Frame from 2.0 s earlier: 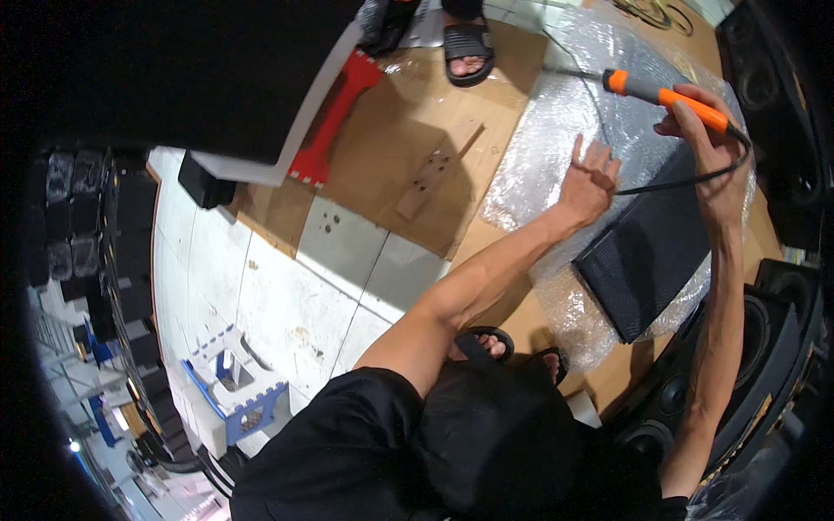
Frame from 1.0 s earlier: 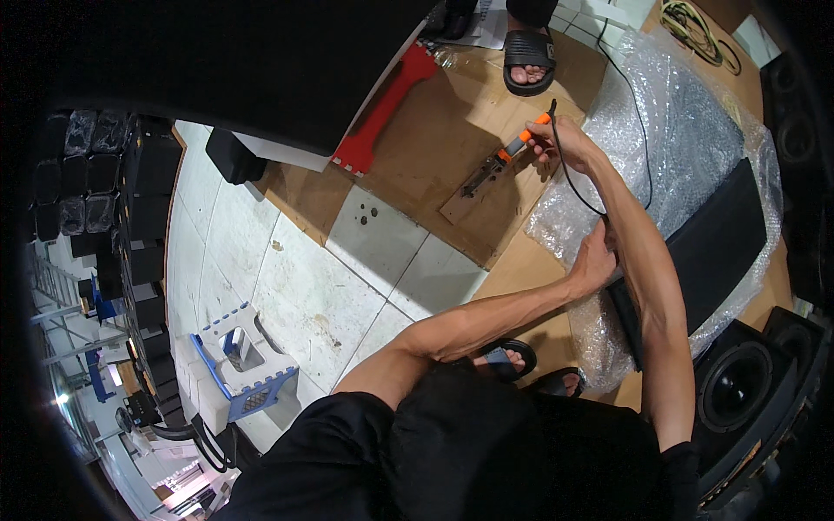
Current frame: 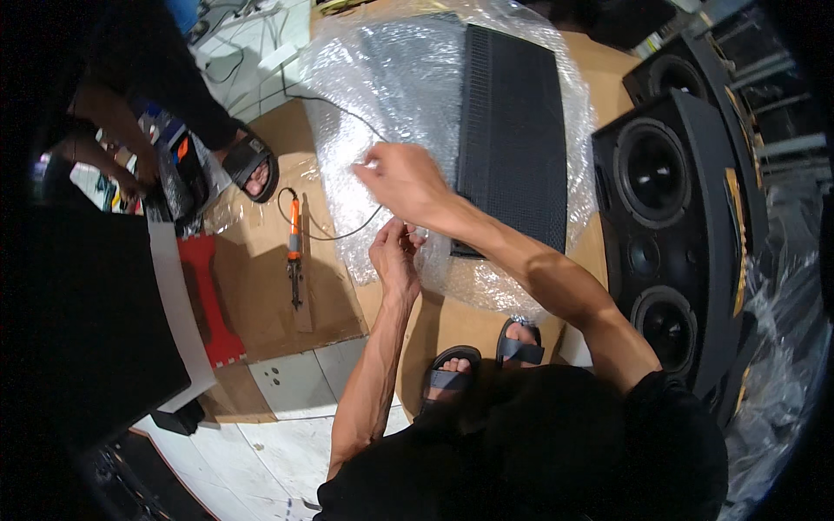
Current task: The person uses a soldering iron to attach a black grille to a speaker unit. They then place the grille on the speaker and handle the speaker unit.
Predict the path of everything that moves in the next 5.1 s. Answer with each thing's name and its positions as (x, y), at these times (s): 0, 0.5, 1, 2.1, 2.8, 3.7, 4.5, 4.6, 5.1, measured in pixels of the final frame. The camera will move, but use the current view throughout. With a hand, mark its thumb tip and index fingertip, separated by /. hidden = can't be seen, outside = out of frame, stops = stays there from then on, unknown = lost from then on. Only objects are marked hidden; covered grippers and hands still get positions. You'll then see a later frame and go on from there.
black speaker grille: (513, 137) (516, 144) (517, 143) (455, 119) (495, 167) (482, 175) (491, 173) stops
left hand: (396, 222)/(402, 218) (472, 206)/(449, 184) (470, 199)/(446, 194) (444, 139)/(441, 126) (462, 233)/(463, 206) (267, 235)/(265, 232) (303, 200)/(284, 202) (303, 200)/(283, 201) (281, 203)/(265, 201)
right hand: (361, 174)/(375, 171) (556, 214)/(565, 219) (550, 217)/(551, 227) (496, 190)/(496, 201) (552, 206)/(562, 230) (563, 215)/(573, 214) (537, 235)/(540, 231) (533, 238)/(536, 234) (515, 249)/(514, 243)

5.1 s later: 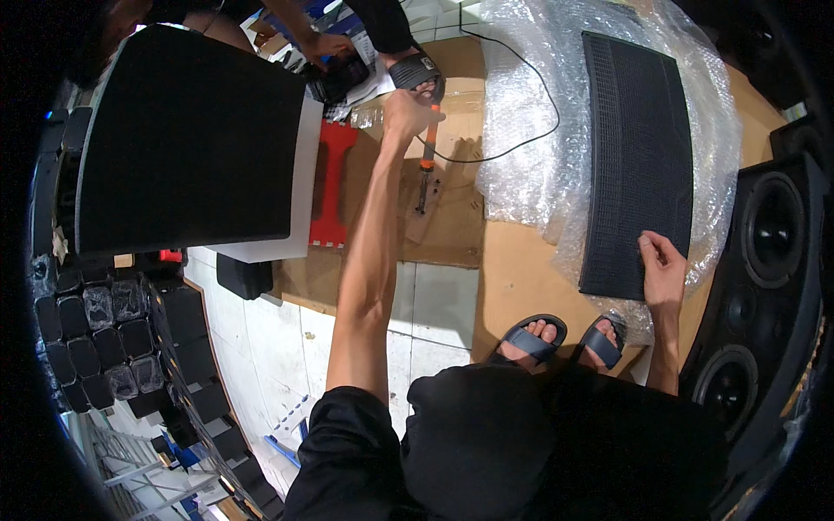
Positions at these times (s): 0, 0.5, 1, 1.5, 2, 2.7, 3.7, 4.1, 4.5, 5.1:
orange-handled soldering iron: (429, 151) (462, 172) (497, 193) (539, 186) (673, 255) (684, 323) (630, 325) (629, 323) (631, 318) (633, 317)
left hand: (438, 119)/(422, 113) (477, 129)/(455, 124) (494, 145)/(468, 116) (528, 126)/(494, 125) (591, 235)/(596, 206) (562, 197)/(573, 185) (531, 200)/(540, 195) (529, 202)/(539, 199) (532, 203)/(542, 200) (536, 207)/(545, 203)
right hand: (641, 239)/(640, 234) (537, 189)/(534, 180) (531, 196)/(507, 165) (505, 182)/(530, 175) (667, 248)/(672, 240) (684, 311)/(685, 313) (625, 329)/(630, 320) (624, 326)/(632, 320) (630, 324)/(637, 316) (631, 322)/(638, 312)

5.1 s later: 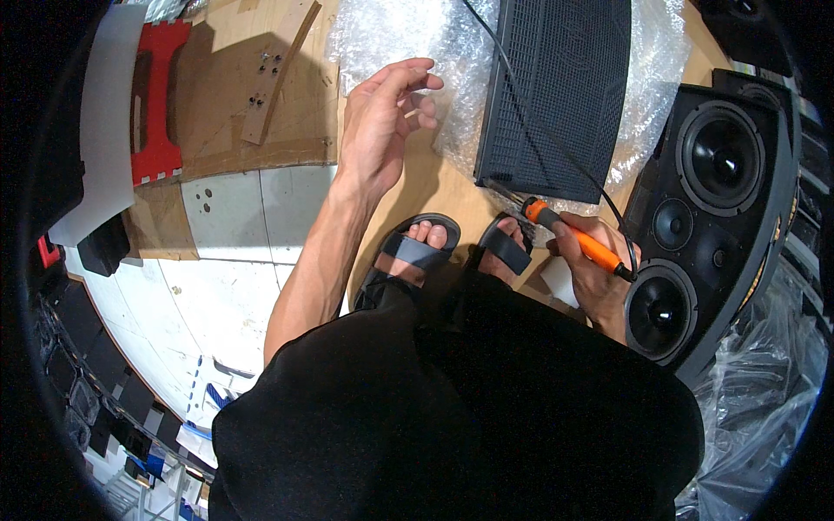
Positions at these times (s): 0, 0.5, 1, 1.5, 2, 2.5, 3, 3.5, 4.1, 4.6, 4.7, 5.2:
orange-handled soldering iron: (553, 220) (559, 218) (558, 216) (642, 233) (653, 235) (649, 226) (642, 223) (647, 225) (643, 224) (645, 225) (649, 226) (717, 170)
left hand: (418, 69)/(431, 67) (418, 74)/(431, 71) (420, 75)/(434, 73) (419, 78)/(430, 75) (426, 81)/(435, 80) (424, 84)/(434, 78) (432, 86)/(440, 82) (431, 86)/(439, 83) (432, 86)/(443, 85) (435, 89)/(443, 85) (436, 88)/(444, 86) (439, 37)/(442, 21)
right hand: (557, 230)/(565, 218) (564, 226)/(571, 216) (564, 225)/(569, 216) (650, 223)/(650, 232) (658, 239)/(663, 237) (653, 226)/(655, 225) (648, 225)/(649, 228) (651, 225)/(650, 228) (647, 226)/(648, 226) (651, 227)/(652, 226) (655, 228)/(655, 228) (723, 164)/(722, 177)

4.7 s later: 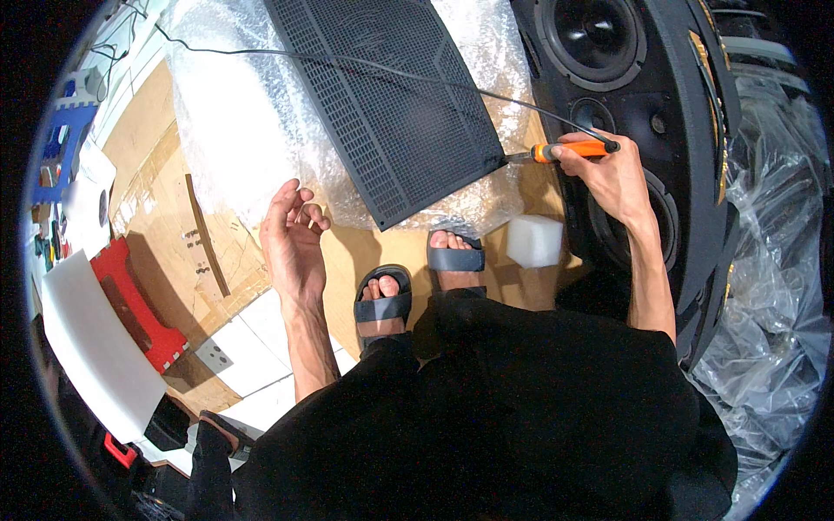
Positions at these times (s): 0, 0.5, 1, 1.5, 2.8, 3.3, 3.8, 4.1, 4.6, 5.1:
orange-handled soldering iron: (556, 152) (566, 50) outside outside outside outside outside outside outside outside
left hand: (286, 194)/(297, 182) (269, 147)/(264, 132) (268, 96)/(252, 79) (269, 102)/(254, 85) stops
right hand: (561, 150)/(567, 149) (564, 39)/(579, 51) outside outside outside outside outside outside outside outside

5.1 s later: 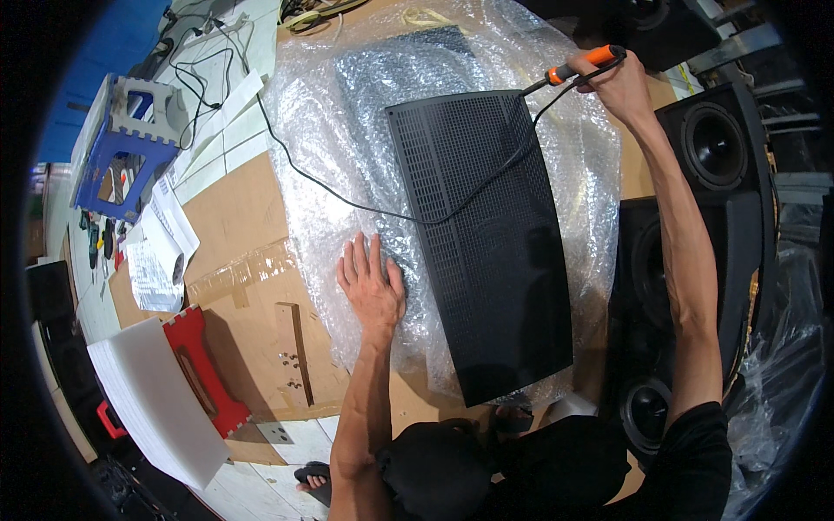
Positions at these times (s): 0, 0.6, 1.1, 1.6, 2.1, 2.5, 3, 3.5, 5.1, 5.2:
orange-handled soldering iron: (567, 70) (570, 68) (538, 45) (427, 71) (404, 68) (404, 53) (382, 71) (383, 74) (394, 69) (398, 66)
right hand: (568, 63)/(582, 73) (571, 57)/(575, 65) (554, 36)/(554, 36) (437, 64)/(442, 56) (413, 66)/(416, 61) (394, 38)/(411, 51) (386, 66)/(396, 73) (391, 55)/(411, 68) (396, 49)/(405, 62) (400, 45)/(409, 58)

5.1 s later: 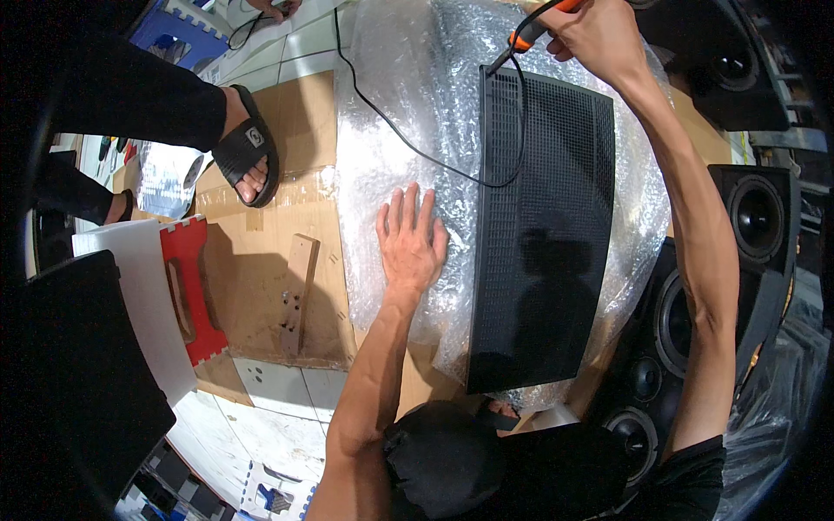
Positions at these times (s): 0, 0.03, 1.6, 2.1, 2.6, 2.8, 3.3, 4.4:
orange-handled soldering iron: (532, 30) (536, 30) (763, 156) (272, 284) (294, 285) (294, 284) (279, 344) (279, 344)
left hand: (435, 223)/(428, 192) (436, 222)/(429, 192) (446, 211)/(436, 184) (463, 336)/(456, 342) (447, 395)/(451, 382) (450, 392)/(455, 380) (435, 377)/(438, 365) outside/(276, 502)
right hand: (536, 13)/(539, 29) (541, 10)/(543, 27) (747, 90)/(758, 83) (281, 188)/(319, 199) (287, 235)/(312, 243) (281, 240)/(307, 247) (279, 293)/(321, 301) outside

